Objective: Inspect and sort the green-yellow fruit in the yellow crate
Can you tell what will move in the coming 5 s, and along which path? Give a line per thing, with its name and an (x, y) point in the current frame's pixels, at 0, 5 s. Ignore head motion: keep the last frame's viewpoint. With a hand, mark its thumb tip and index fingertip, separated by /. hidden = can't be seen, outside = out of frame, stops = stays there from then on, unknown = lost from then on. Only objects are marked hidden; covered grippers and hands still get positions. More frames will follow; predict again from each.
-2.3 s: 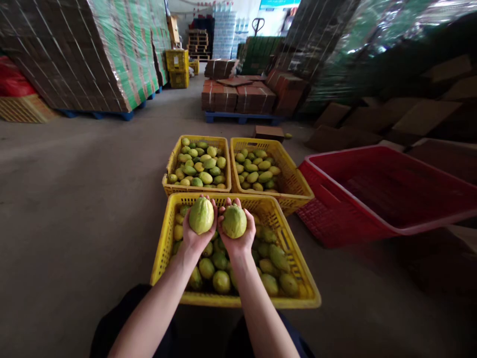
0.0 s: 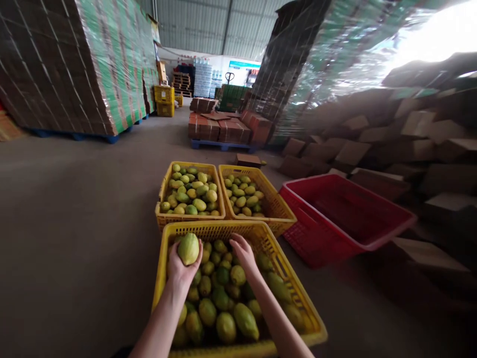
left hand: (185, 241)/(188, 234) (198, 282)/(193, 278)
right hand: (231, 237)/(231, 234) (268, 312)/(269, 292)

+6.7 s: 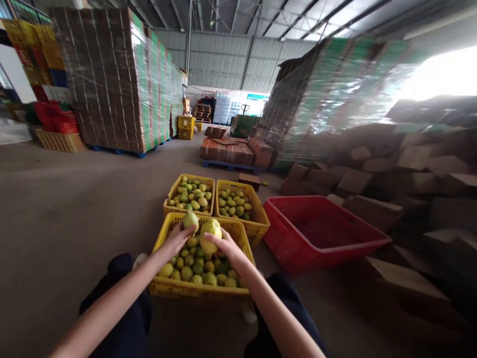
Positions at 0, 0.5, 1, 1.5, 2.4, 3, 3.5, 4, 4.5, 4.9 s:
large bumpy yellow fruit: (211, 236) (223, 238) (215, 240) (219, 243) (216, 246) (212, 249) (218, 255) (218, 254) (211, 257) (223, 253)
oval light green fruit: (191, 222) (199, 239) (197, 238) (201, 239) (200, 238) (192, 239) (178, 245) (187, 250) stops
left hand: (198, 225)/(194, 219) (208, 247)/(198, 231) (203, 246)/(200, 231) (205, 249)/(203, 231) (195, 236)/(198, 234) (193, 233)/(198, 233) (176, 236)/(187, 237) (187, 237)/(193, 240) (189, 235)/(197, 238) (189, 237)/(198, 238)
right hand: (202, 234)/(205, 230) (216, 238)/(220, 235) (206, 247)/(213, 228) (210, 250)/(221, 230) (218, 236)/(211, 245) (210, 238)/(207, 240) (218, 245)/(216, 248) (220, 240)/(214, 244) (212, 242)/(206, 247) (226, 239)/(219, 241)

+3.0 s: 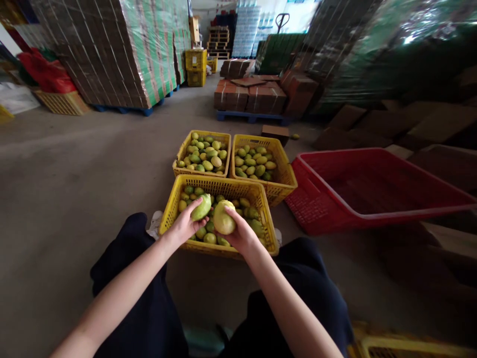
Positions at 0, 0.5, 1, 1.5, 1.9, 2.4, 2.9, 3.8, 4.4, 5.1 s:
large bumpy yellow fruit: (224, 218) (232, 223) (232, 223) (223, 226) (238, 223) (280, 210) (275, 213) (255, 178) hidden hidden
oval light green fruit: (200, 207) (186, 212) (196, 217) (199, 218) (198, 216) (190, 230) hidden hidden hidden hidden
left hand: (202, 200)/(208, 200) (184, 202)/(196, 204) (196, 203)/(203, 207) (198, 202)/(207, 205) (197, 204)/(209, 204) (202, 224)/(201, 225) (186, 185)/(183, 184) (188, 233)/(187, 233) (174, 226)/(175, 230) (187, 229)/(185, 221)
right hand: (222, 206)/(219, 207) (233, 212)/(230, 215) (236, 207)/(228, 213) (225, 209)/(218, 216) (242, 207)/(234, 209) (288, 203)/(276, 196) (281, 204)/(271, 199) (262, 183)/(251, 185) (243, 206)/(240, 204) (268, 214)/(269, 213)

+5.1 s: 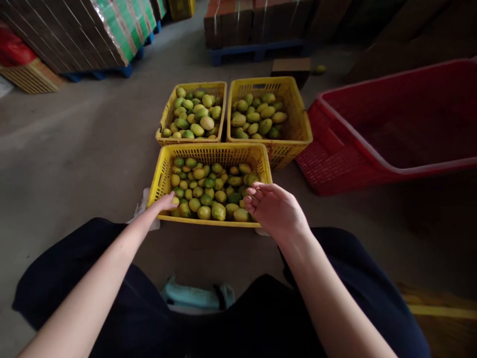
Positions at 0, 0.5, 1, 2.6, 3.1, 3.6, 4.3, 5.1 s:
smooth round yellow fruit: hidden (237, 205) (255, 206) (200, 185) (197, 182) (191, 185) (180, 191) (212, 188)
glossy bright green fruit: hidden hidden hidden (187, 187) (174, 173) (200, 195) (194, 189) (188, 182)
left hand: (180, 205)/(176, 197) (189, 165)/(195, 167) (188, 193)/(188, 190) (179, 166)/(202, 170) (165, 160)/(165, 163) (191, 175)/(198, 180) unknown
right hand: (257, 186)/(259, 185) (236, 179)/(230, 184) (257, 184)/(255, 188) (211, 165)/(200, 169) (203, 164)/(199, 168) unknown

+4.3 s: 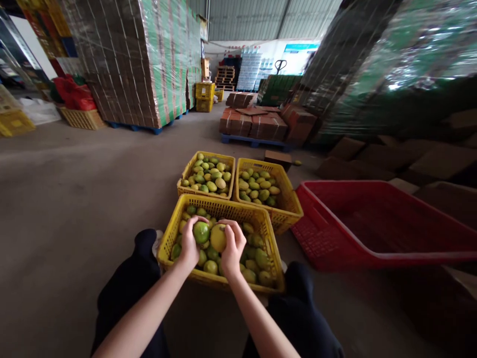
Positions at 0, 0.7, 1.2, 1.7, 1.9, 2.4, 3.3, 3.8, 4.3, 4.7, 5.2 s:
smooth round yellow fruit: (219, 238) (241, 240) (233, 239) (226, 237) (231, 240) (237, 236) (227, 243) (228, 230) (229, 230) (231, 225) (223, 228)
glossy bright green fruit: (223, 238) (220, 231) (214, 236) (208, 231) (213, 230) (220, 229) (207, 236) (210, 223) (209, 224) (208, 225) (202, 231)
right hand: (228, 223)/(219, 226) (250, 228)/(240, 229) (236, 226)/(233, 229) (231, 223)/(225, 224) (239, 221)/(231, 226) (247, 222)/(234, 222) (236, 228)/(223, 230) (231, 225)/(228, 224) (228, 223)/(227, 223) (221, 232)/(235, 215) (216, 236)/(226, 224)

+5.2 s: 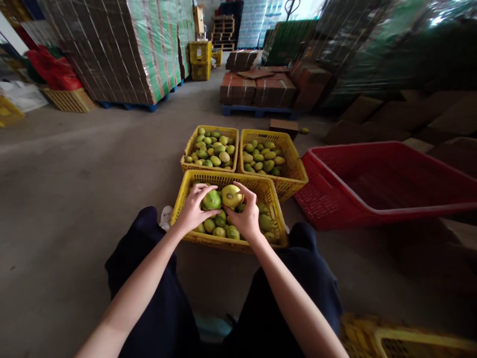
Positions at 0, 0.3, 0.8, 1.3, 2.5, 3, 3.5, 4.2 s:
smooth round yellow fruit: (232, 196) (236, 198) (245, 205) (257, 206) (260, 203) (253, 206) (243, 210) (240, 207)
glossy bright green fruit: (212, 200) (215, 201) (223, 205) (231, 206) (233, 201) (229, 197) (224, 201) (207, 202)
left hand: (219, 209)/(217, 188) (222, 211)/(223, 188) (230, 217)/(231, 192) (241, 219)/(240, 190) (244, 215)/(234, 188) (225, 189)/(227, 190) (219, 190)/(228, 192) (207, 188)/(210, 191)
right hand: (225, 204)/(235, 191) (230, 207)/(237, 193) (236, 211)/(248, 200) (248, 212)/(261, 207) (245, 212)/(272, 199) (259, 200)/(253, 194) (247, 196)/(245, 200) (246, 188)/(237, 195)

